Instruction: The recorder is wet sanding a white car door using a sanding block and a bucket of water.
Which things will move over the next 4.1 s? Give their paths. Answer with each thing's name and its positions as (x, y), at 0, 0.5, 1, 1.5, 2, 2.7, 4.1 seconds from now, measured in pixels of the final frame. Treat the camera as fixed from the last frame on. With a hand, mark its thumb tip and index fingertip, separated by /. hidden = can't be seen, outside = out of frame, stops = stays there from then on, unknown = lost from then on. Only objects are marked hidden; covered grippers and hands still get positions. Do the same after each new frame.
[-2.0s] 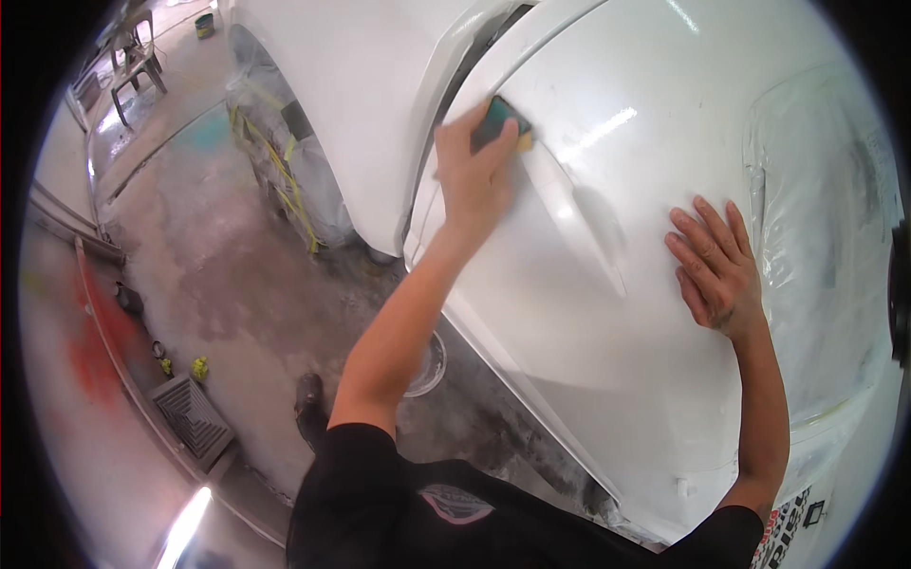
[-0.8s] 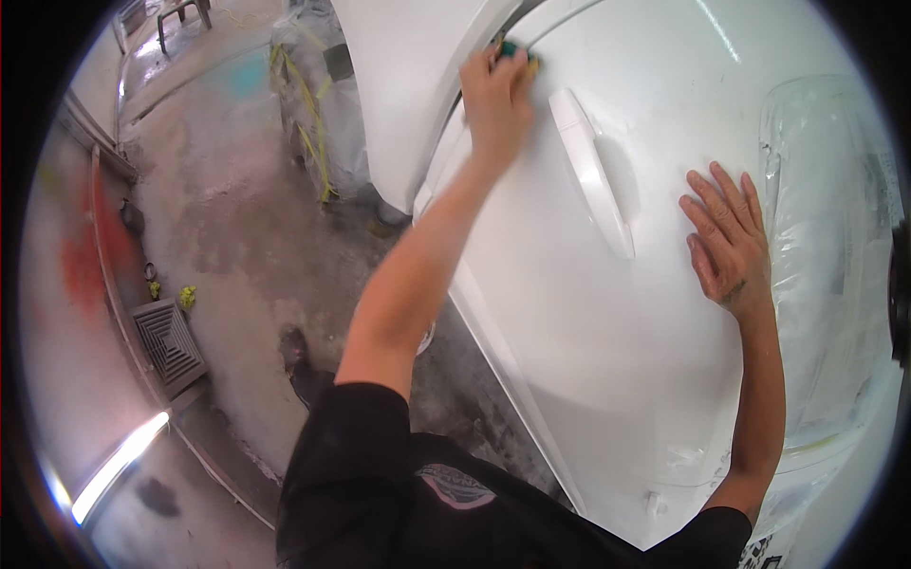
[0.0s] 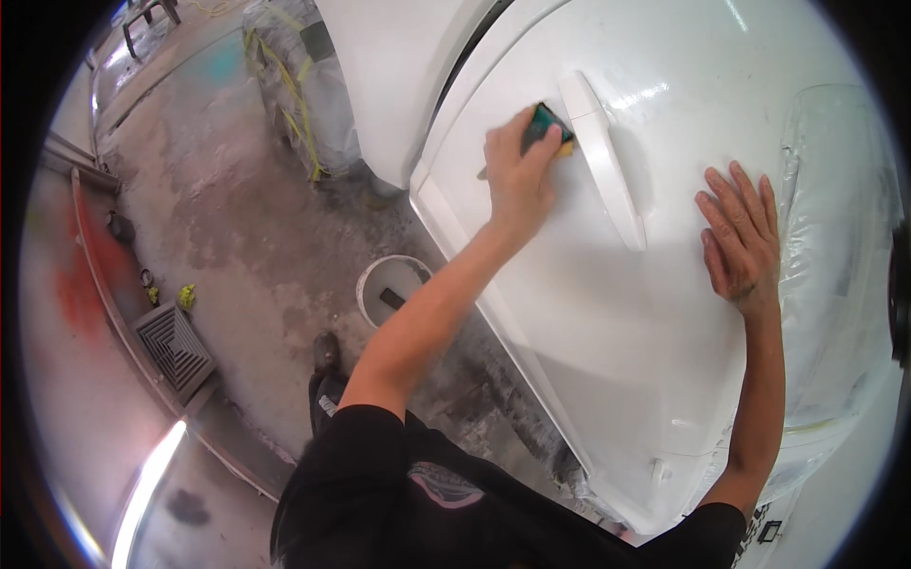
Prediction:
dark green sanding block: (547, 127) (537, 84) (561, 137) (508, 38) (518, 37) (529, 147) (310, 501)
yellow sandpaper sheet: (564, 148) (550, 109) (574, 162) (526, 55) (536, 55) (542, 165) hidden
left hand: (540, 133)/(559, 115) (544, 122)/(562, 109) (556, 156)/(578, 143) (523, 75)/(531, 59) (534, 62)/(531, 38) (533, 151)/(532, 139) (315, 489)/(309, 489)
right hand: (722, 231)/(707, 198) (722, 227)/(700, 198) (724, 227)/(705, 197) (717, 228)/(702, 197) (718, 231)/(705, 201) (725, 227)/(708, 195) (729, 172)/(713, 148)

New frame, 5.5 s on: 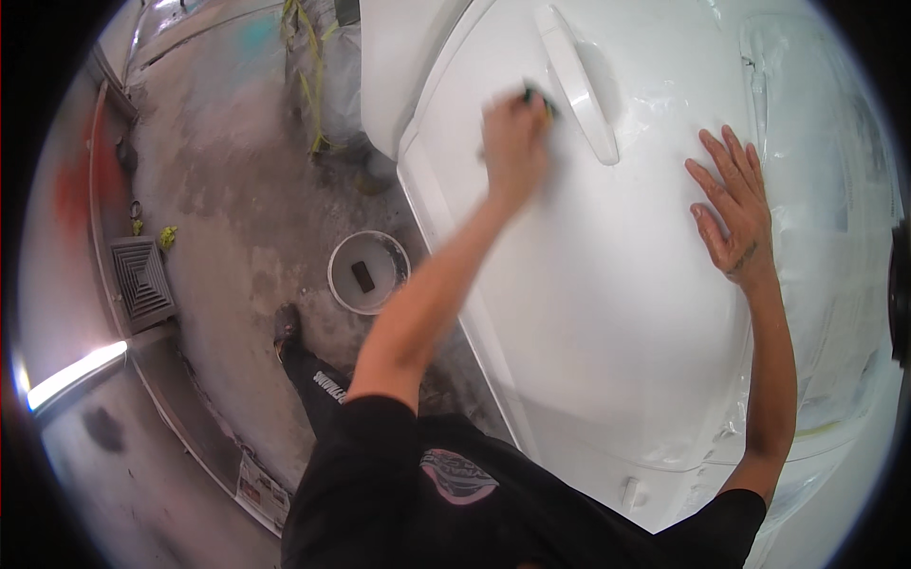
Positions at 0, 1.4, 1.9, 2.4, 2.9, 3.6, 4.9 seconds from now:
dark green sanding block: (535, 100) outside (473, 16) (503, 82) (515, 116) (482, 47) (503, 95)
yellow sandpaper sheet: (548, 112) outside (484, 21) (504, 72) (522, 126) (486, 53) (511, 101)
left hand: (536, 119)/(540, 95) (503, 18)/(502, 6) (493, 42)/(486, 29) (511, 97)/(509, 82) (512, 115)/(506, 102) (491, 58)/(485, 49) (514, 106)/(506, 98)

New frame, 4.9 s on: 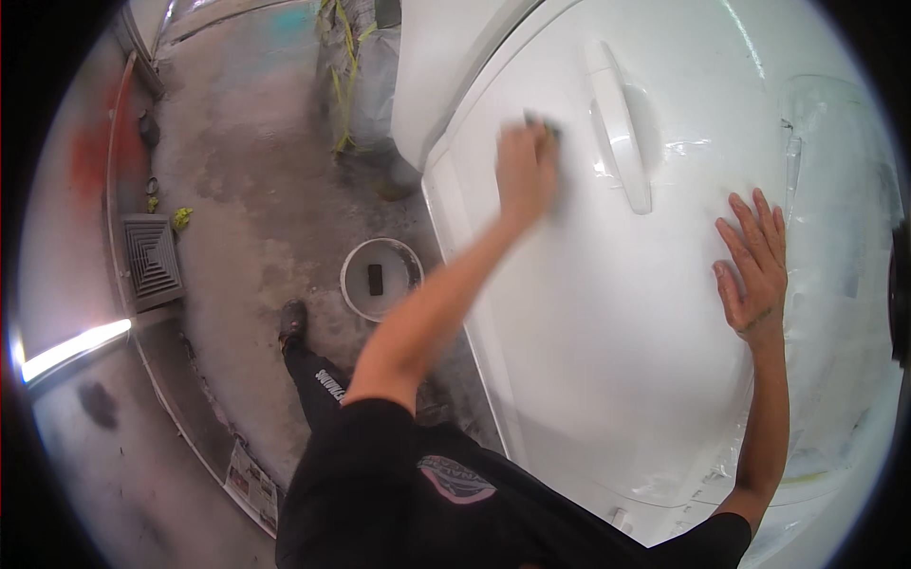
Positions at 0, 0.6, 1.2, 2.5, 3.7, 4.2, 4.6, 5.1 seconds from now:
dark green sanding block: (542, 125) (533, 128) (494, 49) (495, 69) (467, 84) (481, 100) (475, 94) (506, 147)
yellow sandpaper sheet: (549, 132) (540, 140) (497, 47) (491, 72) (463, 86) (478, 99) (472, 93) (505, 153)
left hand: (552, 137)/(544, 128) (534, 129)/(529, 119) (509, 67)/(499, 62) (506, 93)/(497, 86) (480, 100)/(471, 96) (497, 115)/(487, 108) (492, 110)/(483, 103) (505, 155)/(496, 145)

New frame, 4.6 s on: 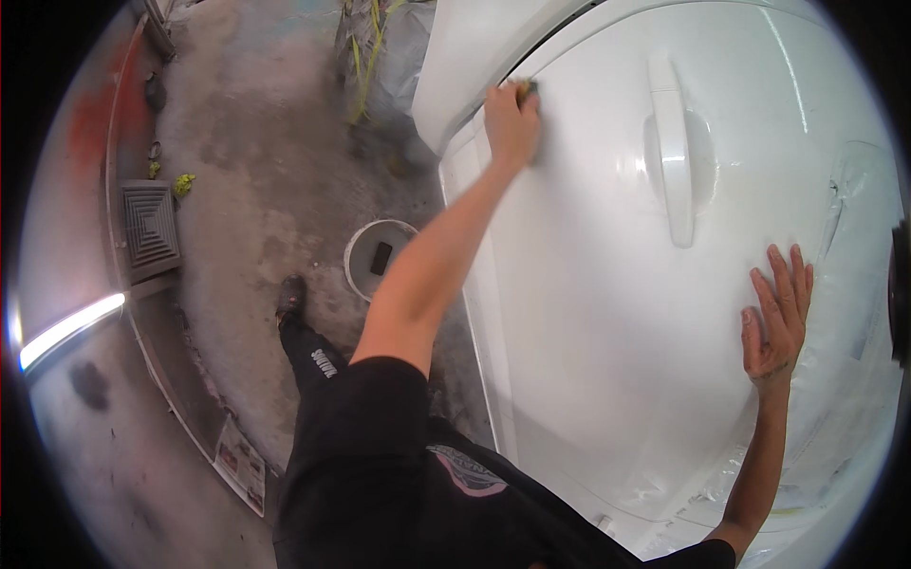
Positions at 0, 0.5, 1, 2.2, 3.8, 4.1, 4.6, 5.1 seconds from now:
dark green sanding block: (525, 88) (549, 149) (559, 154) (549, 179) (522, 145) (494, 106) (530, 156) (527, 193)
yellow sandpaper sheet: (522, 87) (548, 154) (559, 162) (549, 185) hidden (492, 107) (531, 161) (525, 201)
left hand: (541, 107)/(532, 99) (548, 157)/(540, 145) (557, 154)/(550, 144) (548, 177)/(539, 168) (527, 156)/(520, 151) (507, 125)/(499, 121) (531, 161)/(524, 151) (535, 194)/(527, 182)

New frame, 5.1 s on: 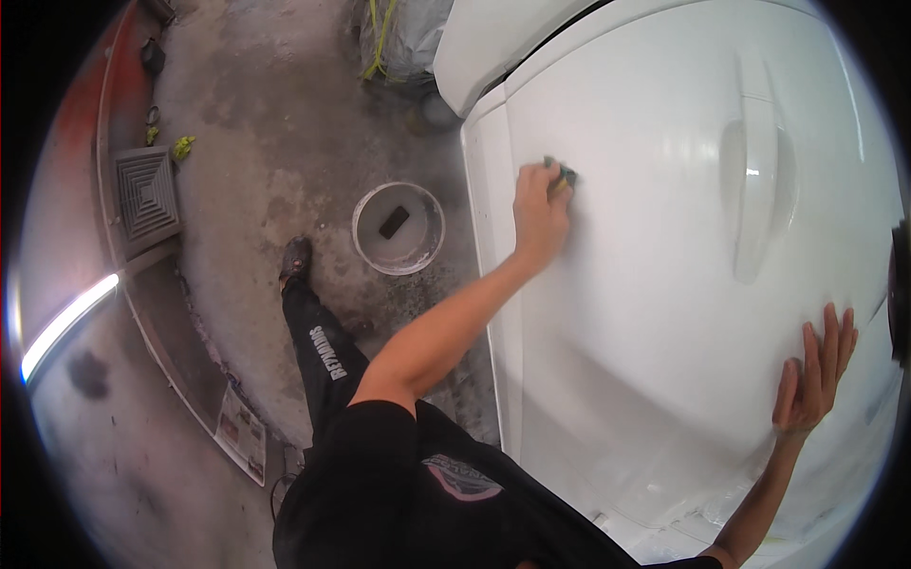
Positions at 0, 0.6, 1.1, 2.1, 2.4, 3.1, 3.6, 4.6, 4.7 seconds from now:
dark green sanding block: (562, 174) (504, 79) (589, 73) (709, 266) (722, 292) (700, 315) (689, 266) (648, 187) (640, 95)
yellow sandpaper sheet: (559, 184) (499, 80) (580, 67) (705, 293) (715, 318) (695, 339) (684, 288) (646, 206) (633, 99)
left hand: (572, 176)/(563, 160) (523, 100)/(512, 90) (600, 105)/(592, 95) (701, 283)/(723, 275) (703, 300)/(732, 298) (692, 308)/(711, 298) (689, 274)/(702, 257) (646, 215)/(654, 192) (639, 123)/(640, 101)

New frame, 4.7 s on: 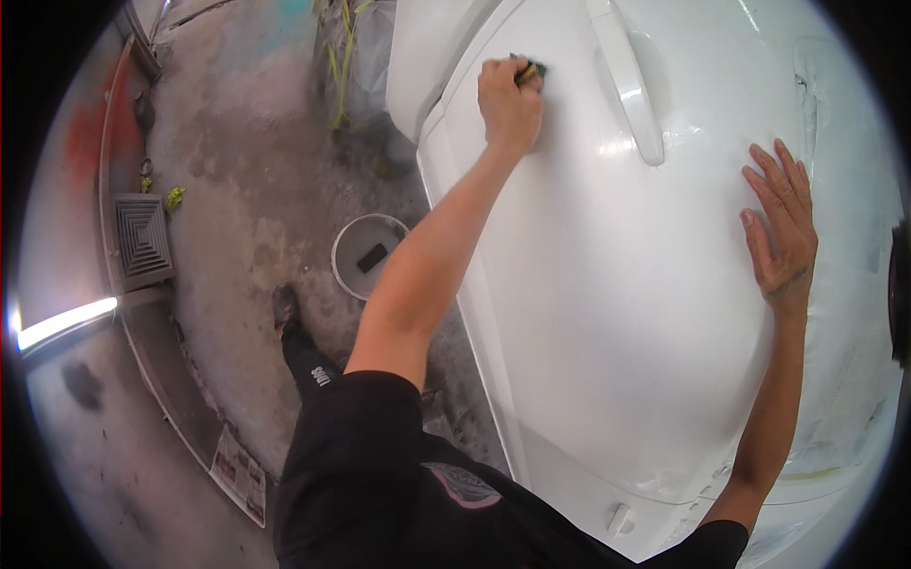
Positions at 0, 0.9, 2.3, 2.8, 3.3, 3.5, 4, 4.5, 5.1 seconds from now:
dark green sanding block: (531, 70) (520, 13) (386, 262) (383, 310) (491, 38) (544, 6) (557, 98) (528, 257) (504, 32)
yellow sandpaper sheet: (527, 74) (513, 13) (381, 301) (393, 342) (329, 325) (316, 314) (350, 334) (337, 339) (318, 340)
left hand: (537, 90)/(533, 75) (527, 32)/(523, 27) (395, 273)/(390, 251) (392, 317)/(389, 299) (493, 51)/(486, 41) (547, 14)/(539, 5) (564, 108)/(549, 98) (519, 259)/(532, 245) (508, 37)/(507, 24)
right hand: (762, 207)/(749, 172) (760, 214)/(749, 182) (400, 311)/(399, 285) (408, 342)/(402, 330) (341, 334)/(338, 326) (327, 324)/(322, 319) (360, 346)/(356, 345) (345, 350)/(340, 348) (326, 352)/(323, 345)

